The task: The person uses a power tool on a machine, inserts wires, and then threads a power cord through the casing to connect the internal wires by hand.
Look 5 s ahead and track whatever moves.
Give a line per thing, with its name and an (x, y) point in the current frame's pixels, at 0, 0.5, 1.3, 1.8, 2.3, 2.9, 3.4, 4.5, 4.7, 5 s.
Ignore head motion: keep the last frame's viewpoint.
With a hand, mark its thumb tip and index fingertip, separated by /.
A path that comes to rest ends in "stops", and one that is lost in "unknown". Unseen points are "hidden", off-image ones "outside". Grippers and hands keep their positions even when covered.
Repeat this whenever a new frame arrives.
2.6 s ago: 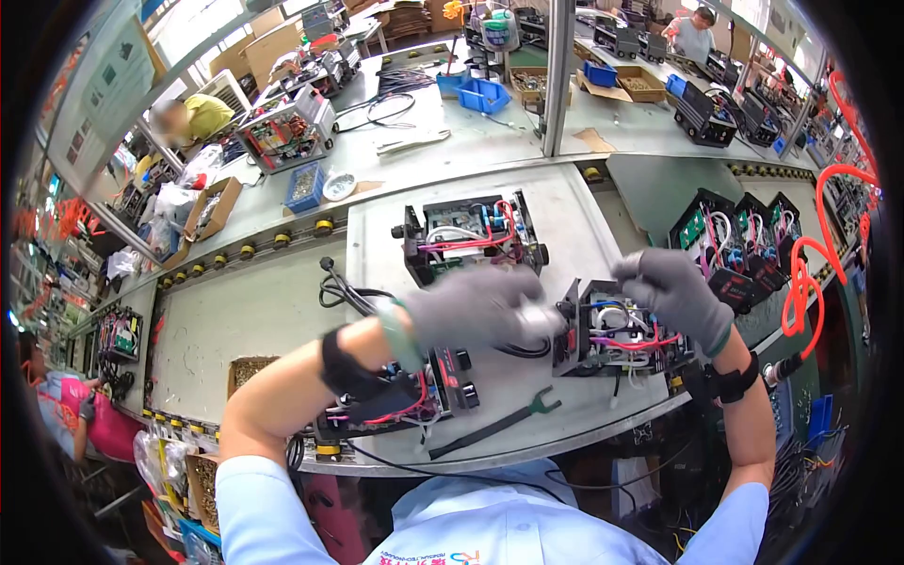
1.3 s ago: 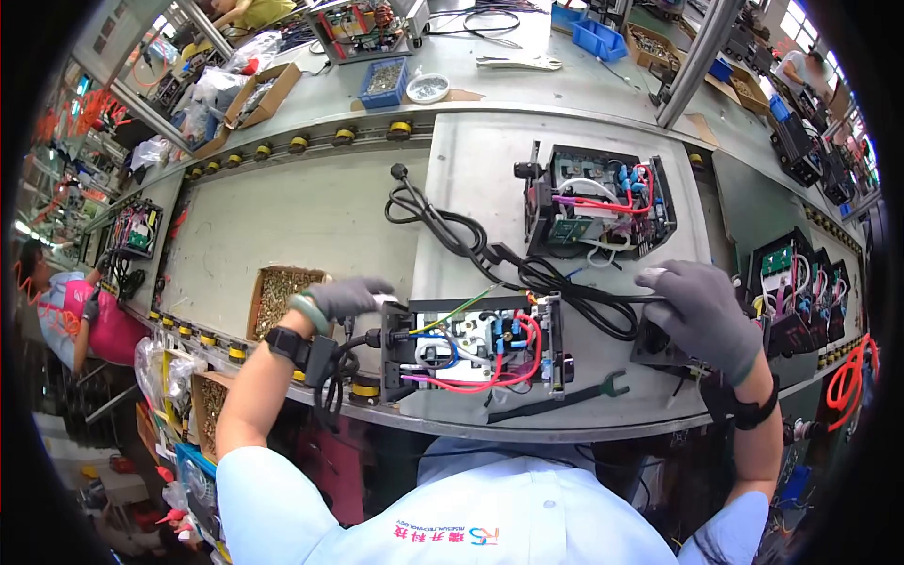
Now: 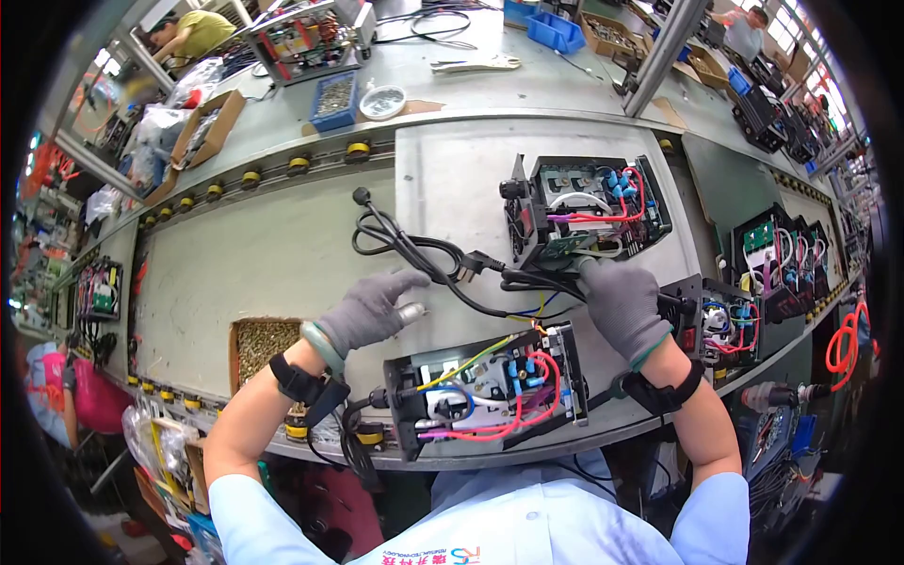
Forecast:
black power cord with coloured wire ends: (400, 243) (375, 267) (477, 271) (644, 341) (671, 388) (615, 372) (598, 370) (607, 294) (512, 309) (494, 308)
bundled black power cord: (544, 280) (520, 273) (585, 314) stops
left hand: (425, 319)/(426, 287) (416, 290)/(425, 266) (469, 127)/(498, 156) (636, 312)/(636, 286) (686, 349)/(680, 334) (612, 330)/(618, 348) (606, 338)/(614, 325) (650, 235)/(652, 268) (617, 207)/(627, 232) (603, 229)/(607, 250)
right hand: (591, 284)/(589, 277) (597, 290)/(595, 269) (596, 296)/(581, 258) (698, 248)/(645, 253) (744, 273)/(665, 278) (671, 278)/(616, 276) (671, 264)/(634, 259) (664, 180)/(626, 194) (589, 155)/(570, 165) (564, 162)/(547, 174)

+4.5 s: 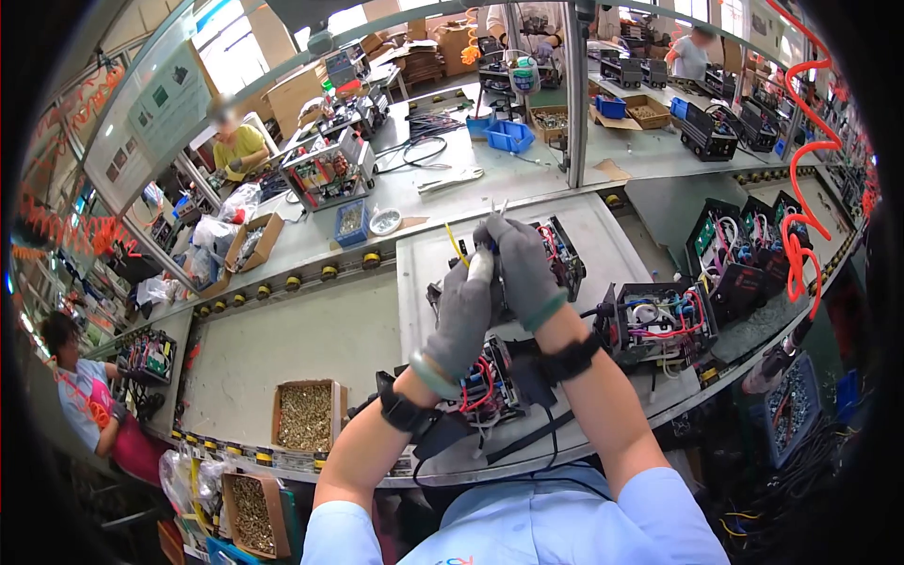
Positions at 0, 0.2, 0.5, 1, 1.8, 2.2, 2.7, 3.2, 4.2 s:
black power cord with coloured wire ends: (473, 290) (444, 322) (437, 326) (441, 328) (449, 321) (449, 332) (452, 325) (446, 325) (443, 327)
left hand: (483, 250)/(499, 269) (485, 246)/(498, 259) (482, 262)/(493, 275) (488, 262)/(500, 274) (446, 283)/(462, 304) (465, 299)/(479, 319) (472, 310)/(481, 276) (470, 255)/(479, 243) (443, 273)/(447, 277)
right hand: (496, 220)/(479, 236) (478, 225)/(471, 235) (468, 234)/(464, 244) (485, 223)/(477, 245) (453, 259)/(443, 272) (460, 265)/(462, 272) (470, 291)/(459, 276) (476, 243)/(477, 232) (476, 257)/(474, 244)

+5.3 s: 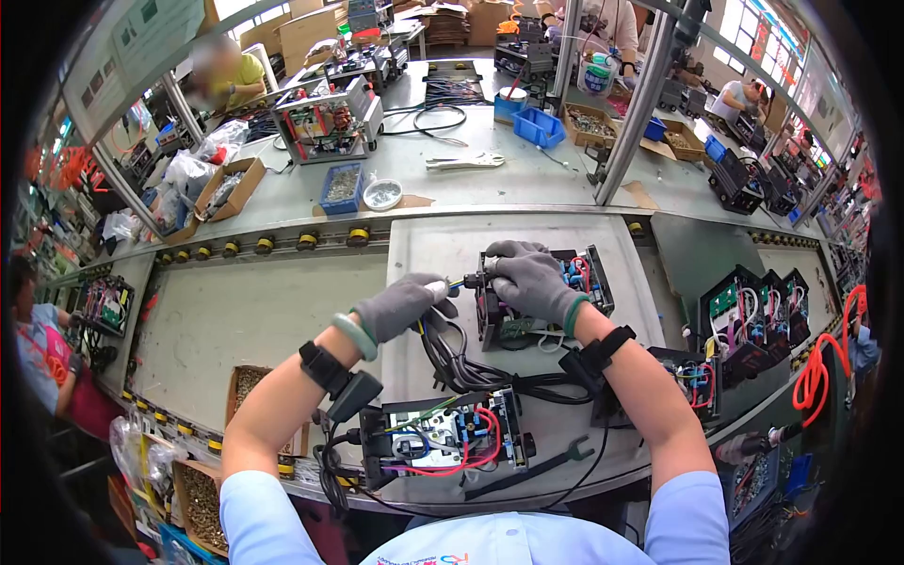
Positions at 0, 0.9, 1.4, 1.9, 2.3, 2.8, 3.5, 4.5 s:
black power cord with coloured wire ends: (444, 346) (452, 344) (416, 332) (436, 318) (446, 313) (432, 322) stops
left hand: (451, 282)/(458, 290) (448, 314)/(469, 320) (443, 282)/(449, 283) (481, 255)/(472, 284) (519, 248)/(526, 238) (524, 243)/(522, 242) (519, 228)/(503, 240) (500, 308)/(484, 321)
right hand: (499, 283)/(490, 271) (508, 263)/(513, 269) (550, 252)/(551, 259) (577, 229)/(572, 245) (575, 227)/(575, 239) (530, 245)/(529, 250) (510, 241)/(510, 217) (526, 293)/(528, 294)

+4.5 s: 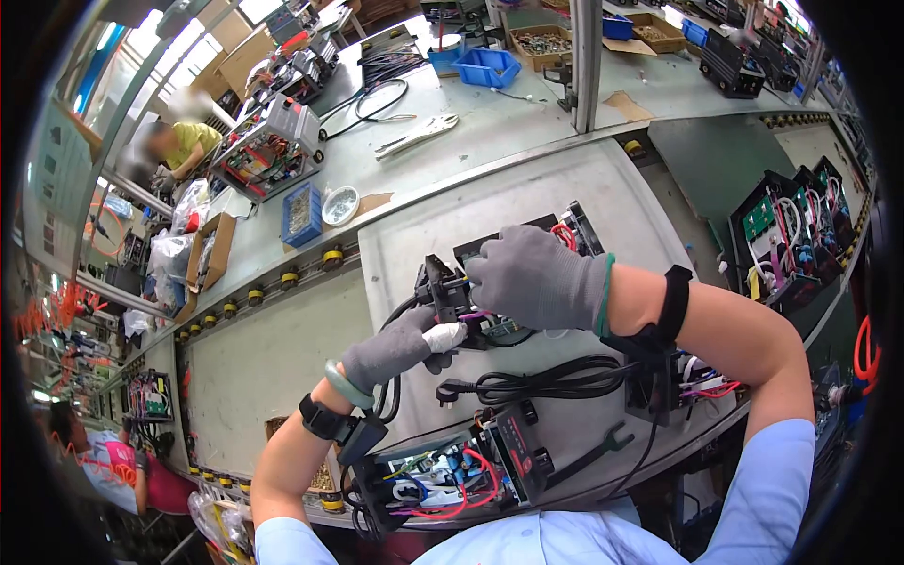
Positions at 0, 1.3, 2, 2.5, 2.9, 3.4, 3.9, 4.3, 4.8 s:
black power cord with coloured wire ends: (391, 360) (385, 381) (381, 403) (384, 405) (387, 407) (415, 302) (397, 327) (398, 313) (393, 320)
left hand: (465, 327)/(460, 337) (460, 331)/(460, 339) (449, 333)/(437, 313) (466, 294)/(453, 285) (465, 322)/(436, 311) (475, 335)/(440, 322) (471, 329)/(444, 317) (472, 332)/(447, 320) (478, 344)/(452, 317)
right hand: (495, 297)/(499, 296) (486, 305)/(494, 299) (484, 298)/(459, 294) (479, 276)/(467, 264) (502, 292)/(498, 288) (508, 291)/(505, 287) (499, 300)/(498, 294) (506, 291)/(502, 287) (496, 299)/(496, 294)

